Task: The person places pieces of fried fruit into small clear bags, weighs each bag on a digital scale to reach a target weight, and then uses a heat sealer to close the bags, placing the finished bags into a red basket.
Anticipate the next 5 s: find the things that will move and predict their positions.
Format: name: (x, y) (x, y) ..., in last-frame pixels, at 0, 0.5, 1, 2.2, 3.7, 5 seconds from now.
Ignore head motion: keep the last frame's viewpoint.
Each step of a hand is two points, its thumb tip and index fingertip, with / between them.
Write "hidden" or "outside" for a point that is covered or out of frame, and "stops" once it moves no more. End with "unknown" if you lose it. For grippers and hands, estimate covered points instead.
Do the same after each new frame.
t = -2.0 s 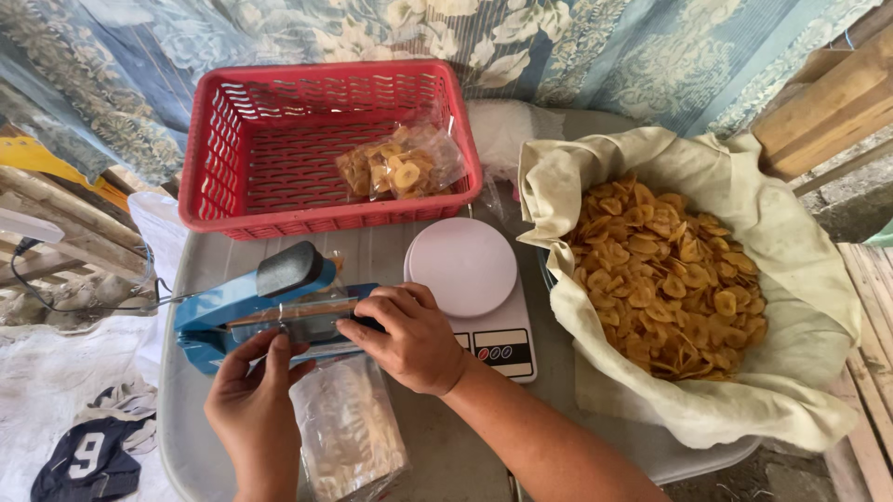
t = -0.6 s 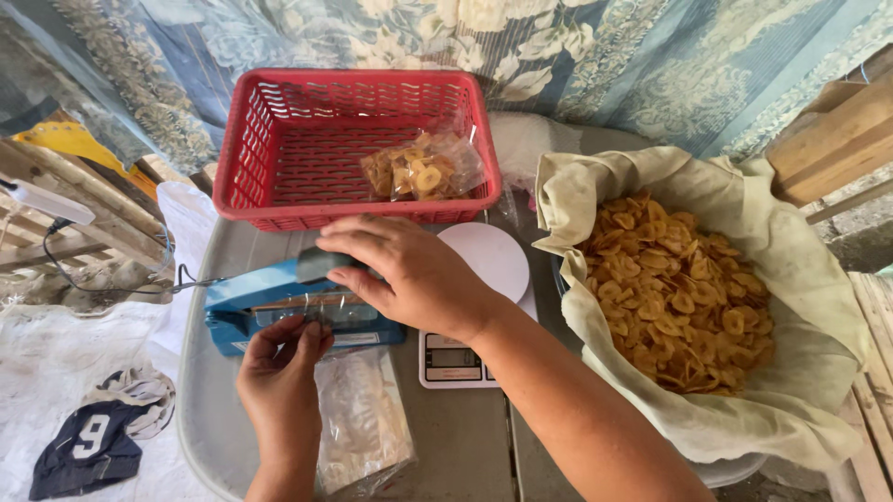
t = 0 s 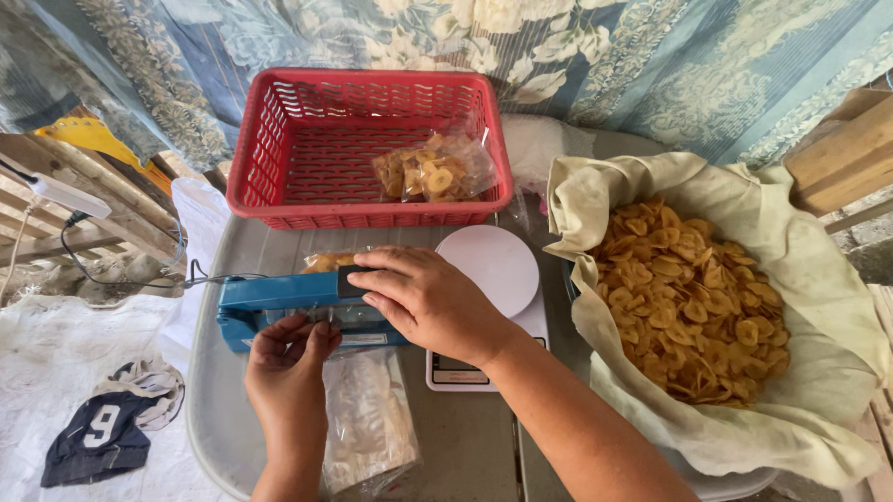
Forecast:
blue heat sealer: (296, 301) (297, 299) (298, 299) (315, 304) (300, 306) (303, 304)
small clear bag of banana chips: (329, 265) (330, 263) (332, 263) (334, 265) (333, 268) (471, 314)
left hand: (317, 327)/(302, 323) (321, 327)/(301, 319) (307, 325)/(298, 320) (288, 338)/(299, 291) (328, 323)/(344, 326) (454, 309)/(461, 299)
right hand: (370, 302)/(353, 278) (374, 301)/(357, 279) (377, 302)/(358, 277) (381, 308)/(360, 281) (381, 309)/(359, 281) (447, 334)/(431, 298)

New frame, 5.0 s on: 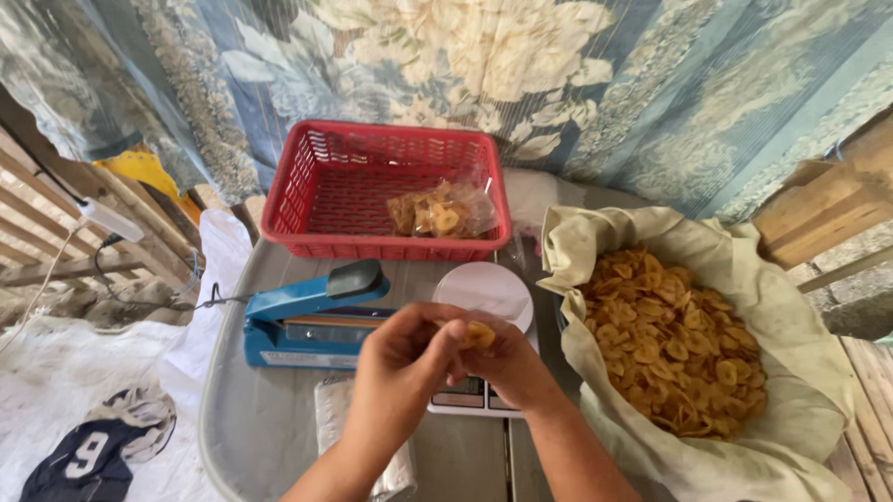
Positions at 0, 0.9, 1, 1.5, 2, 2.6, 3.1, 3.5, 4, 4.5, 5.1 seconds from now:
small clear bag of banana chips: (474, 336) (478, 331) (481, 331) (479, 338) (475, 344) (475, 334) (478, 349) (488, 295) (441, 181) stops
left hand: (459, 328)/(465, 321) (465, 323)/(485, 310) (469, 322)/(487, 309) (476, 333)/(487, 316) (460, 320)/(473, 310) (477, 343)/(482, 326) (471, 340)/(480, 332) (412, 405)/(402, 346) (354, 479)/(357, 467) (365, 458)/(367, 448) outside/(382, 440)
right hand: (451, 356)/(438, 324) (496, 332)/(491, 319) (498, 331)/(493, 316) (498, 332)/(496, 319) (495, 334)/(493, 322) (495, 340)/(497, 312) (491, 335)/(489, 328) (506, 283)/(503, 284) (475, 275)/(466, 276) (367, 489)/(371, 448) (382, 501)/(394, 494)

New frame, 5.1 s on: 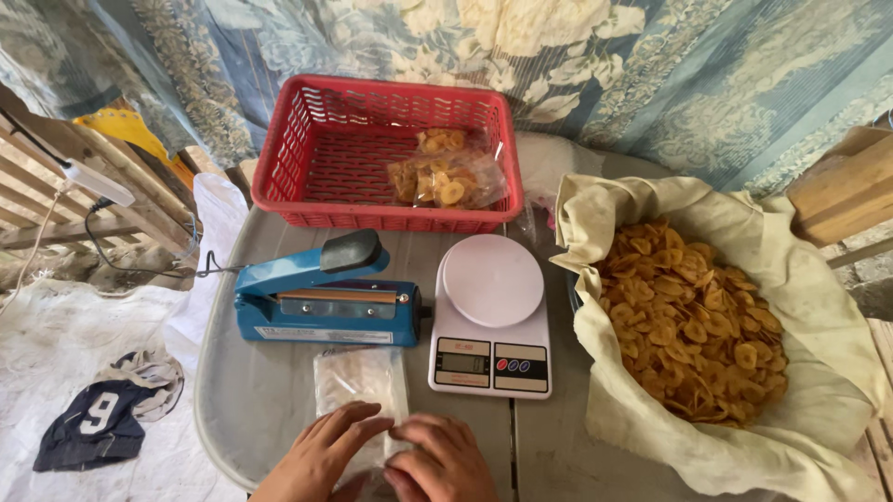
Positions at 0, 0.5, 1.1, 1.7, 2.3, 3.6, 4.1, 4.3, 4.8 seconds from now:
small clear plastic bag: hidden (528, 349) (546, 381) (637, 300) (709, 265) (730, 282) (720, 279) (724, 267) (711, 292)
left hand: (367, 481)/(386, 408) (477, 385)/(489, 379) (528, 404)/(522, 402) (608, 326)/(626, 319) (683, 280)/(713, 254) (717, 306)/(736, 261) (718, 299)/(728, 252) (721, 282)/(723, 236) (695, 306)/(713, 261)
right hand: (387, 471)/(399, 463) (591, 354)/(585, 342) (537, 415)/(571, 376) (665, 338)/(659, 326) (666, 397)/(713, 350) (739, 295)/(764, 249) (749, 302)/(764, 273) (631, 383)/(679, 330) (695, 362)/(696, 327)

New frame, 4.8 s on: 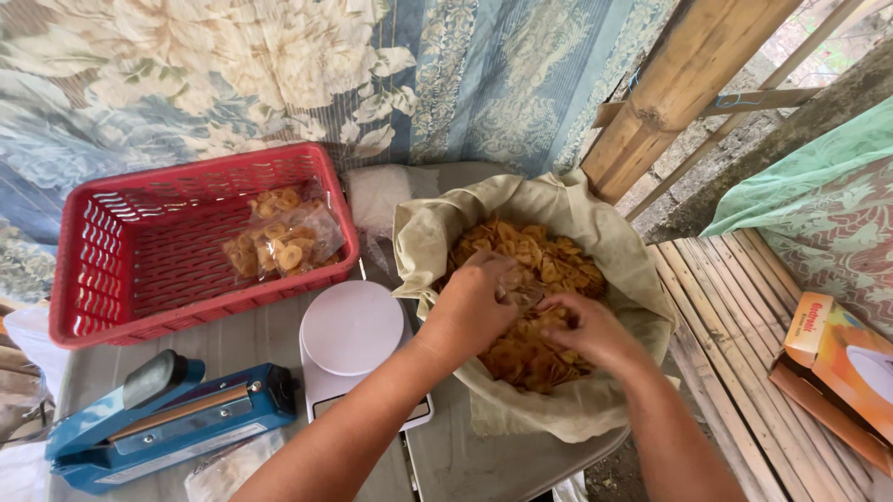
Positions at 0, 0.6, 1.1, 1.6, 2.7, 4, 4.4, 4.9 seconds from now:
small clear plastic bag: (519, 286) (524, 280) (518, 291) (508, 283) (512, 310) (352, 347) stops
left hand: (510, 302)/(514, 258) (526, 301)/(528, 264) (508, 277)/(510, 251) (507, 282)/(501, 256) (496, 284)/(498, 278) (329, 417)/(346, 378) (310, 436)/(334, 399) (338, 436)/(368, 391)
right hand: (546, 339)/(540, 307) (537, 288)/(528, 257) (542, 300)/(542, 286) (514, 354)/(511, 327) (541, 309)/(538, 296) (412, 373)/(395, 361) (443, 392)/(441, 370) (510, 331)/(503, 310)

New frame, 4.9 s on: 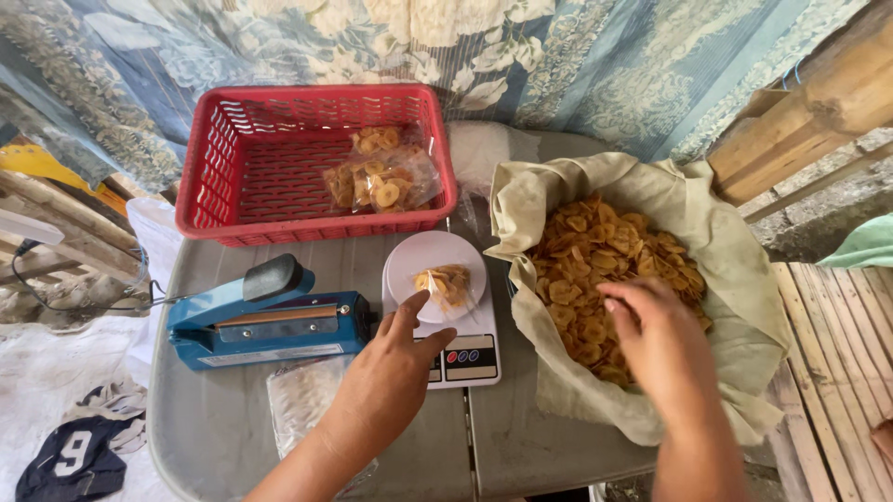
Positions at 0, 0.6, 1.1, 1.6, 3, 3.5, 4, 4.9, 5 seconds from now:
fried banana chip: hidden hidden hidden hidden hidden hidden hidden (600, 325) (579, 330)
left hand: (414, 366)/(450, 331) (414, 358)/(439, 320) (414, 353)/(441, 321) (420, 356)/(448, 321) (402, 350)/(421, 319) (404, 358)/(426, 324) (385, 364)/(412, 332) (419, 353)/(429, 319) (422, 359)/(438, 322)
right hand: (603, 303)/(598, 280) (605, 305)/(605, 297) (600, 335)/(609, 327) (608, 355)/(611, 327) (455, 354)/(461, 339) (462, 329)/(467, 314) (658, 327)/(670, 323) (602, 337)/(607, 326) (590, 331)/(591, 320)

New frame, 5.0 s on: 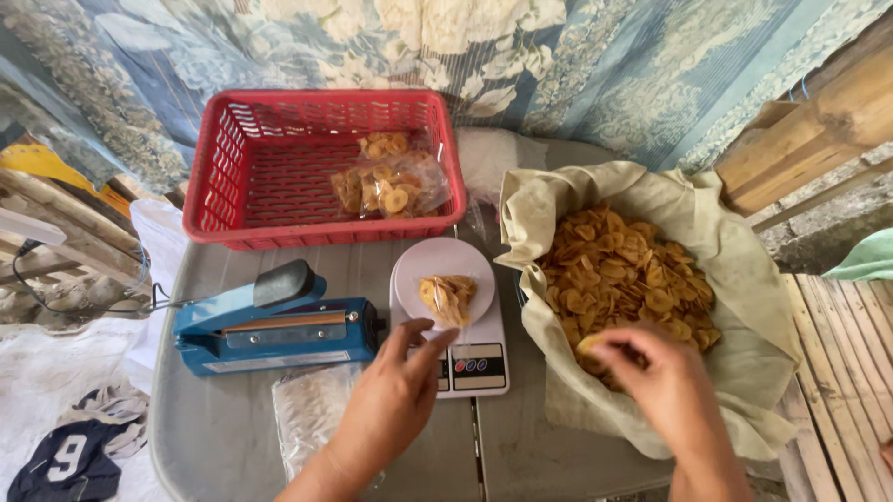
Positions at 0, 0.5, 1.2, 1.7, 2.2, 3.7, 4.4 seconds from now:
small clear plastic bag: (446, 300) (446, 298) (443, 297) (441, 299) (441, 299) (447, 362) (436, 406)
left hand: (433, 371)/(450, 334) (423, 371)/(437, 337) (417, 362)/(434, 331) (403, 366)/(426, 338) (414, 365)/(441, 339) (441, 317)/(431, 311) (416, 388)/(429, 355)
right hand: (601, 347)/(602, 335) (446, 393)/(446, 379) (459, 341)/(464, 322) (523, 374)/(527, 361) (531, 353)/(524, 330) (474, 357)/(475, 329) (461, 403)/(460, 382)

